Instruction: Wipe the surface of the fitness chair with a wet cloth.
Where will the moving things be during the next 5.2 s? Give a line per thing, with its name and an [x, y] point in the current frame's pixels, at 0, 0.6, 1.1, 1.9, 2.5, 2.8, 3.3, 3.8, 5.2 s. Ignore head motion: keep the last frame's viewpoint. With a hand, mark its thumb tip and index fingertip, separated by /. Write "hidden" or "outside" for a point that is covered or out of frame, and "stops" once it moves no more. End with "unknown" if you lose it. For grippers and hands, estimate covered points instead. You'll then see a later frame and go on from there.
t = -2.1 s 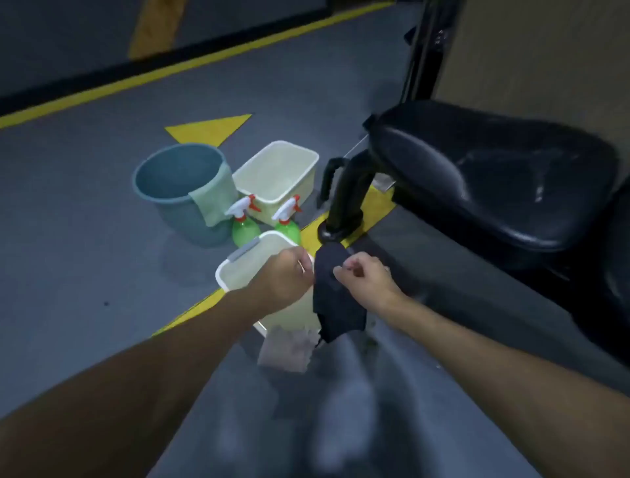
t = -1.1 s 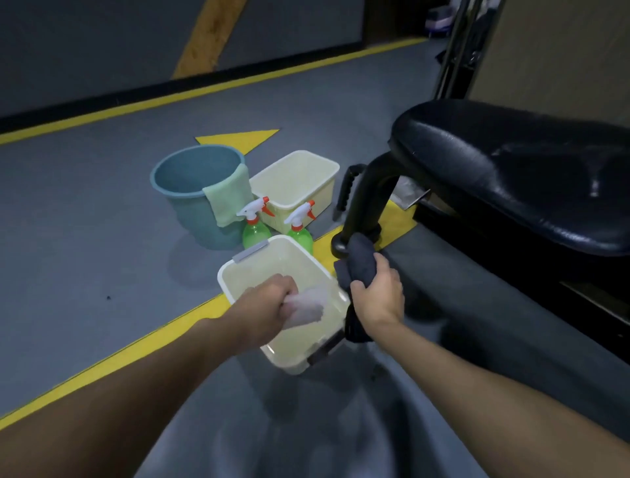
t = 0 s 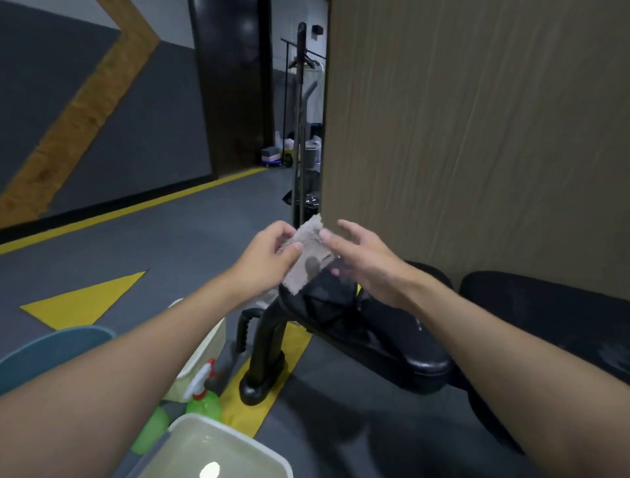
small pale cloth with zigzag edges: [309, 254] [392, 293] [370, 295] [369, 314] [388, 265] [384, 295] [402, 268] [411, 314] [373, 284]
left hand: [300, 243]/[299, 242] [353, 276]/[353, 266] [335, 260]/[336, 249] [333, 261]/[338, 250] [336, 269]/[342, 255] [341, 272]/[346, 262] [354, 277]/[351, 264] [351, 276]/[350, 264] [333, 260]/[338, 257]
right hand: [318, 230]/[324, 229] [397, 304]/[405, 303] [358, 302]/[353, 276] [352, 335]/[348, 305] [377, 261]/[378, 260] [371, 298]/[369, 274] [395, 266]/[395, 256] [407, 323]/[403, 290] [355, 286]/[357, 265]

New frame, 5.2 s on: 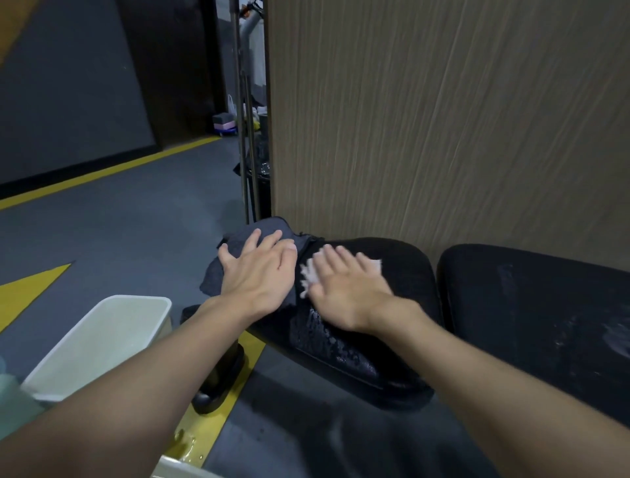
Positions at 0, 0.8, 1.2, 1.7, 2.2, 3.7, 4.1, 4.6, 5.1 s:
small pale cloth with zigzag edges: [337, 274] [331, 346] [307, 330] [402, 344] [404, 295] [441, 230] [478, 250] [502, 351] [509, 286]
left hand: [284, 244]/[293, 239] [284, 244]/[288, 241] [284, 244]/[289, 240] [289, 259]/[294, 242] [313, 265]/[299, 248] [415, 278]/[402, 243] [460, 289]/[436, 267] [451, 289]/[437, 280] [489, 321]/[459, 292]
right hand: [314, 276]/[317, 248] [334, 388]/[314, 336] [295, 385]/[263, 336] [396, 356]/[416, 321] [396, 300]/[417, 278] [449, 232]/[440, 239] [462, 255]/[456, 239] [486, 384]/[471, 340] [495, 294]/[485, 268]

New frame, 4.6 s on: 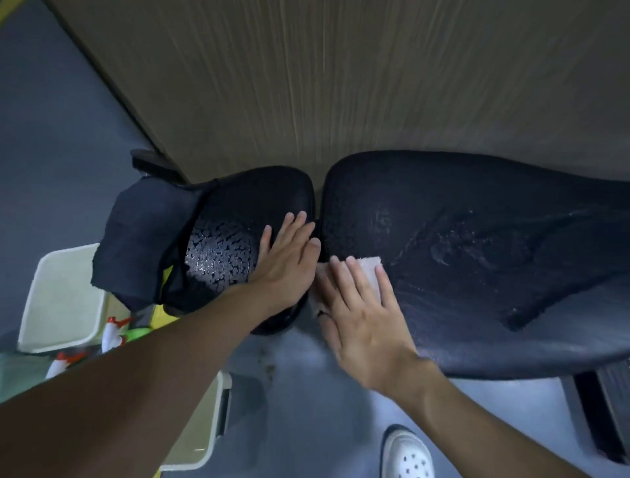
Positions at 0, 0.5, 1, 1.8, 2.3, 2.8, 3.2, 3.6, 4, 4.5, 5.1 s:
small pale cloth with zigzag edges: [348, 283] [371, 214] [376, 182] [403, 263] [415, 167] [433, 329] [434, 247] [444, 163] [452, 260] [468, 287] [471, 171]
left hand: [311, 237]/[311, 218] [337, 265]/[326, 231] [360, 263]/[346, 223] [371, 275]/[358, 235] [399, 298]/[374, 245] [377, 285]/[376, 253] [405, 290]/[392, 246] [417, 296]/[397, 247] [417, 297]/[397, 249] [422, 293]/[418, 252] [448, 306]/[438, 257]
right hand: [327, 316]/[330, 274] [355, 227]/[356, 195] [357, 197]/[359, 165] [391, 275]/[377, 237] [404, 176]/[401, 150] [424, 350]/[407, 303] [423, 258]/[411, 222] [436, 169]/[434, 145] [441, 272]/[427, 233] [461, 296]/[441, 257] [459, 180]/[455, 153]

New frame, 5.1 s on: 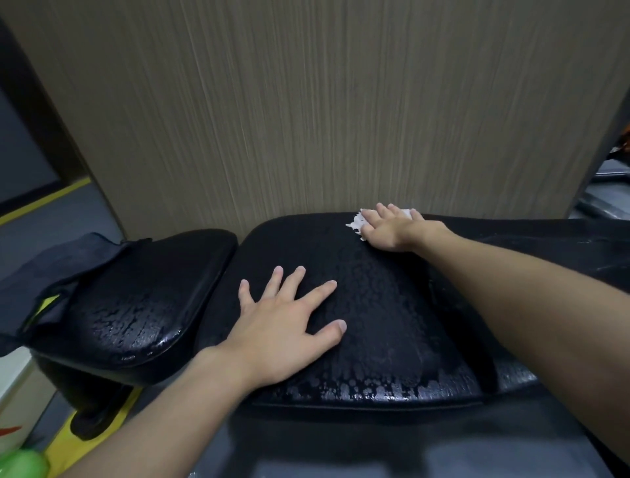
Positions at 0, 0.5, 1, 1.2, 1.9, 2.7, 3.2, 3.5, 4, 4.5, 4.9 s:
small pale cloth with zigzag edges: [378, 221] [396, 336] [401, 240] [405, 220] [442, 373] [462, 334] [450, 230] [455, 236] [499, 318] [473, 229] [554, 322]
left hand: [342, 321]/[335, 277] [341, 319]/[332, 278] [378, 318]/[371, 279] [376, 316]/[371, 278] [378, 314]/[379, 281] [377, 316]/[380, 283] [441, 319]/[414, 278] [439, 320]/[414, 277] [444, 307]/[428, 272] [478, 318]/[436, 269] [477, 315]/[442, 268]
right hand: [365, 225]/[364, 211] [384, 350]/[360, 302] [391, 242]/[384, 222] [396, 220]/[396, 206] [445, 349]/[419, 301] [444, 334]/[421, 303] [429, 231]/[426, 216] [433, 239]/[430, 222] [486, 323]/[455, 282] [451, 231]/[448, 214] [551, 342]/[500, 294]

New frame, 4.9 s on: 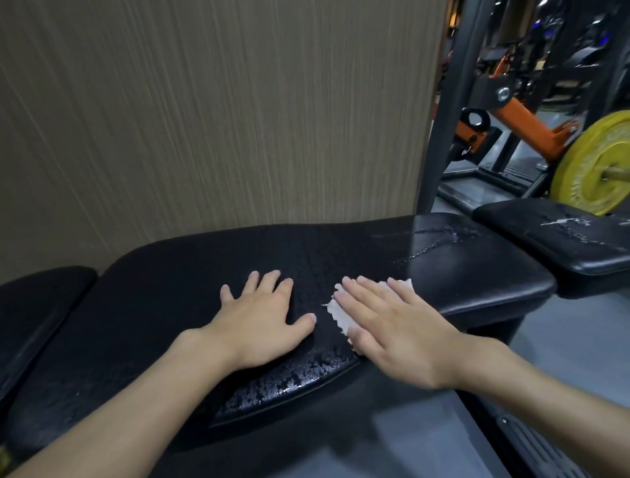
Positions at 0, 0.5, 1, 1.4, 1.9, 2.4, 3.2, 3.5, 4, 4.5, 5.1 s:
small pale cloth with zigzag edges: [365, 307] [358, 232] [398, 288] [389, 250] [400, 244] [411, 244] [449, 263] [429, 222] [483, 266] [443, 219] [507, 270]
left hand: [314, 313]/[294, 274] [347, 321]/[320, 273] [359, 314]/[331, 269] [389, 306]/[360, 263] [396, 302]/[363, 259] [415, 298]/[382, 252] [438, 294]/[405, 246] stops
right hand: [354, 326]/[336, 290] [339, 233]/[338, 220] [384, 300]/[370, 267] [376, 253]/[367, 232] [381, 249]/[377, 228] [398, 247]/[389, 227] [437, 267]/[423, 242] [416, 222]/[410, 210] [470, 271]/[454, 245] [431, 216]/[430, 207] [497, 272]/[489, 245]

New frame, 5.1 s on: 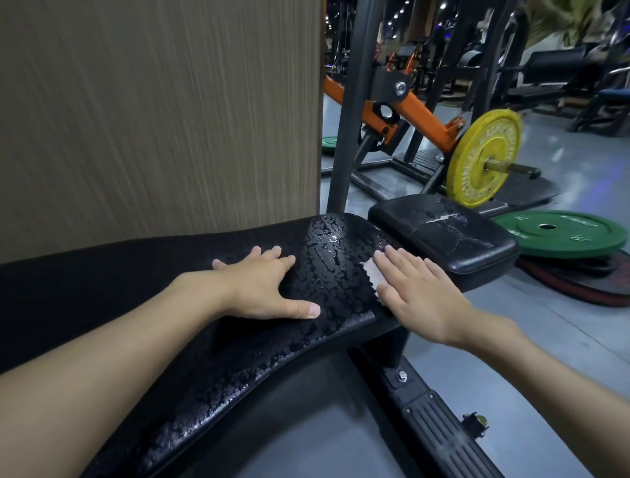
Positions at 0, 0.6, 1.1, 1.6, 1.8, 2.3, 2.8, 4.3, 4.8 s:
small pale cloth with zigzag edges: [392, 276] [358, 230] [282, 227] [244, 238] [198, 245] [56, 265] outside [335, 240] [348, 252]
left hand: [320, 311]/[293, 253] [316, 308]/[292, 255] [197, 300]/[173, 266] [93, 335]/[84, 297] outside/[7, 317] outside outside [223, 379]/[233, 324] [187, 394]/[206, 331]
right hand: [381, 281]/[376, 250] [342, 233]/[344, 220] [255, 233]/[260, 220] [213, 244]/[222, 227] [164, 256]/[177, 242] [6, 282]/[33, 256] outside [322, 239]/[322, 224] [332, 254]/[336, 234]

